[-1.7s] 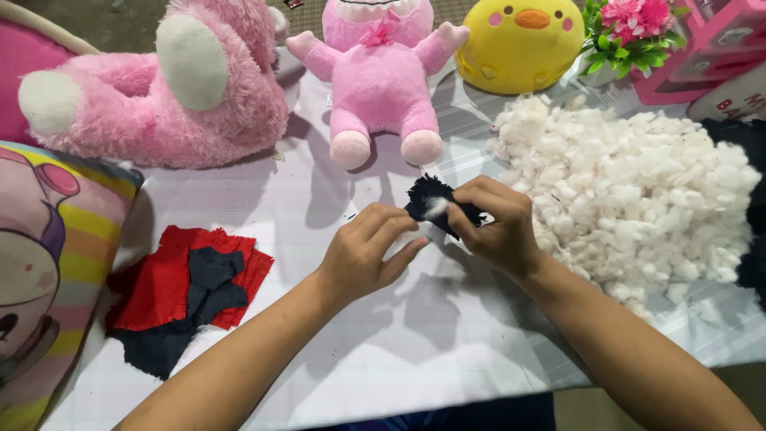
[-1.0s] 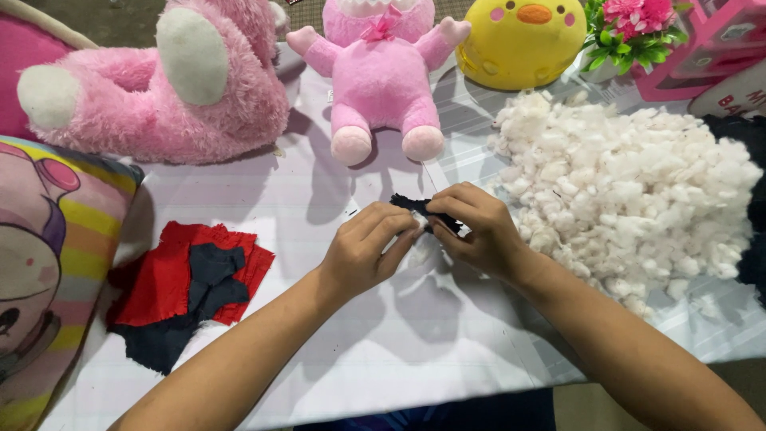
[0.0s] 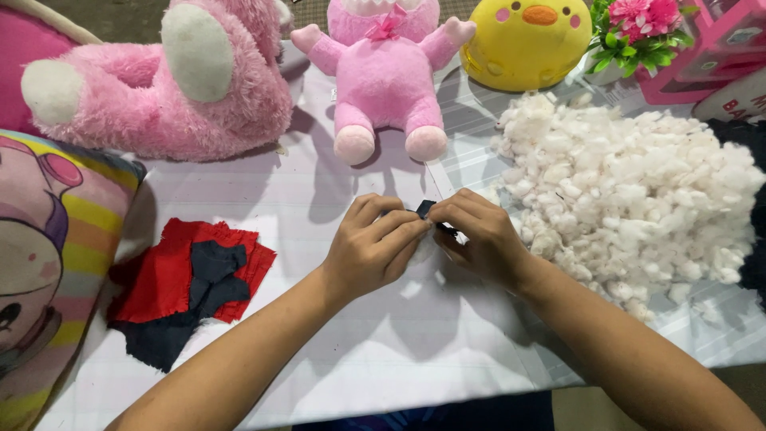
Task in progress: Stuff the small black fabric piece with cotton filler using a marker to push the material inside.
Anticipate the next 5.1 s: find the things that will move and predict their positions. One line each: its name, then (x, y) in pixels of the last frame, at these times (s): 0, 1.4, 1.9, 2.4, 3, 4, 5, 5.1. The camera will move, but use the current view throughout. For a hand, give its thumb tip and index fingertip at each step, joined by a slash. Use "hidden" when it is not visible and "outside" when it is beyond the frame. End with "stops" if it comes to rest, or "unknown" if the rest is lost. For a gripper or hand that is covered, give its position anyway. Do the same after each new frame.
left hand: (422, 226)/(427, 229) (416, 230)/(417, 228) (417, 225)/(423, 222) (412, 227)/(417, 224) (408, 232)/(413, 231) stops

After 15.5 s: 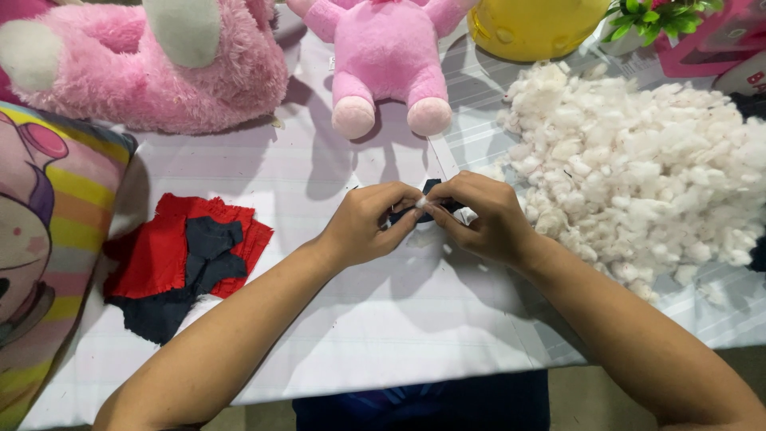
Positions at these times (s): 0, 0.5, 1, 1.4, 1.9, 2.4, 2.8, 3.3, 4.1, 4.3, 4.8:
small white cotton tuft: (423, 204) (422, 203) (422, 204) (421, 205) (422, 205) (424, 195) (427, 194) (428, 200) (430, 197) (438, 195) (438, 193)
left hand: (419, 209)/(424, 201) (417, 210)/(425, 202) (418, 209)/(423, 202) (417, 210)/(422, 204) (417, 211)/(423, 203) (416, 202)/(422, 197) (419, 206)/(424, 198) (415, 195)/(425, 192) (415, 198)/(425, 194) (414, 193)/(427, 189) (407, 194)/(419, 191)
right hand: (427, 207)/(425, 202) (426, 207)/(426, 203) (428, 208)/(426, 203) (428, 209)/(426, 204) (427, 208)/(426, 204) (433, 198)/(431, 196) (437, 198)/(431, 192) (435, 202)/(424, 200) (433, 197)/(420, 186) (433, 203)/(425, 191) (431, 194)/(428, 187)

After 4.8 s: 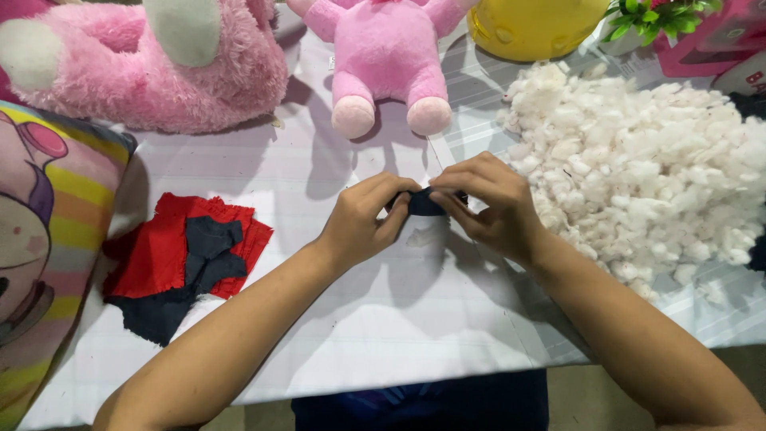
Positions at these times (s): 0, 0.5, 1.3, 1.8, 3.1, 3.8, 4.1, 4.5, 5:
small black fabric piece: (425, 201) (416, 190) (410, 210) (417, 210) stops
small white cotton tuft: (438, 192) (434, 194) (428, 197) (427, 194) (425, 191) (420, 193) (428, 198) stops
right hand: (431, 192)/(428, 186) (442, 187)/(425, 185) (430, 193)/(420, 190) (428, 196)/(423, 192) (431, 194)/(426, 191) (429, 200)/(422, 195) stops

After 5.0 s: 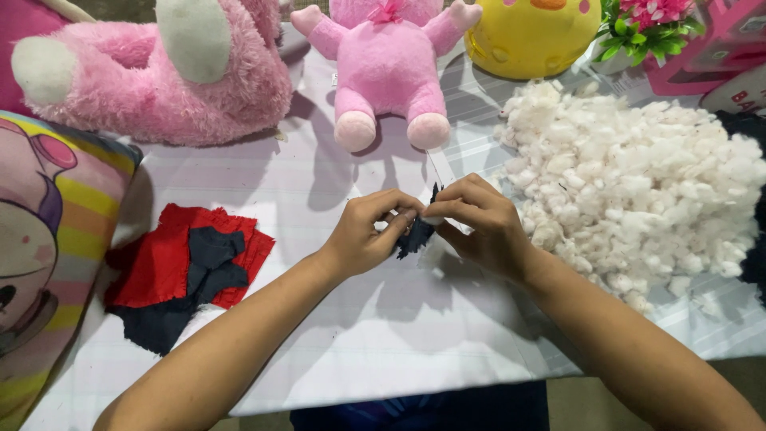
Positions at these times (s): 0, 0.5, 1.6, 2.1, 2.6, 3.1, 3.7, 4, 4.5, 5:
small white cotton tuft: (430, 214) (433, 213) (435, 212) (434, 207) (427, 211) (428, 218) (434, 219) (444, 211) (455, 199) (429, 224)
right hand: (433, 214)/(423, 214) (431, 213)/(424, 212) (435, 214)/(428, 212) (437, 209)/(429, 208) (436, 217)/(428, 209) (432, 217)/(422, 215) (430, 225)/(425, 219) (439, 211)/(437, 213) (450, 199)/(450, 180) (431, 222)/(423, 222)

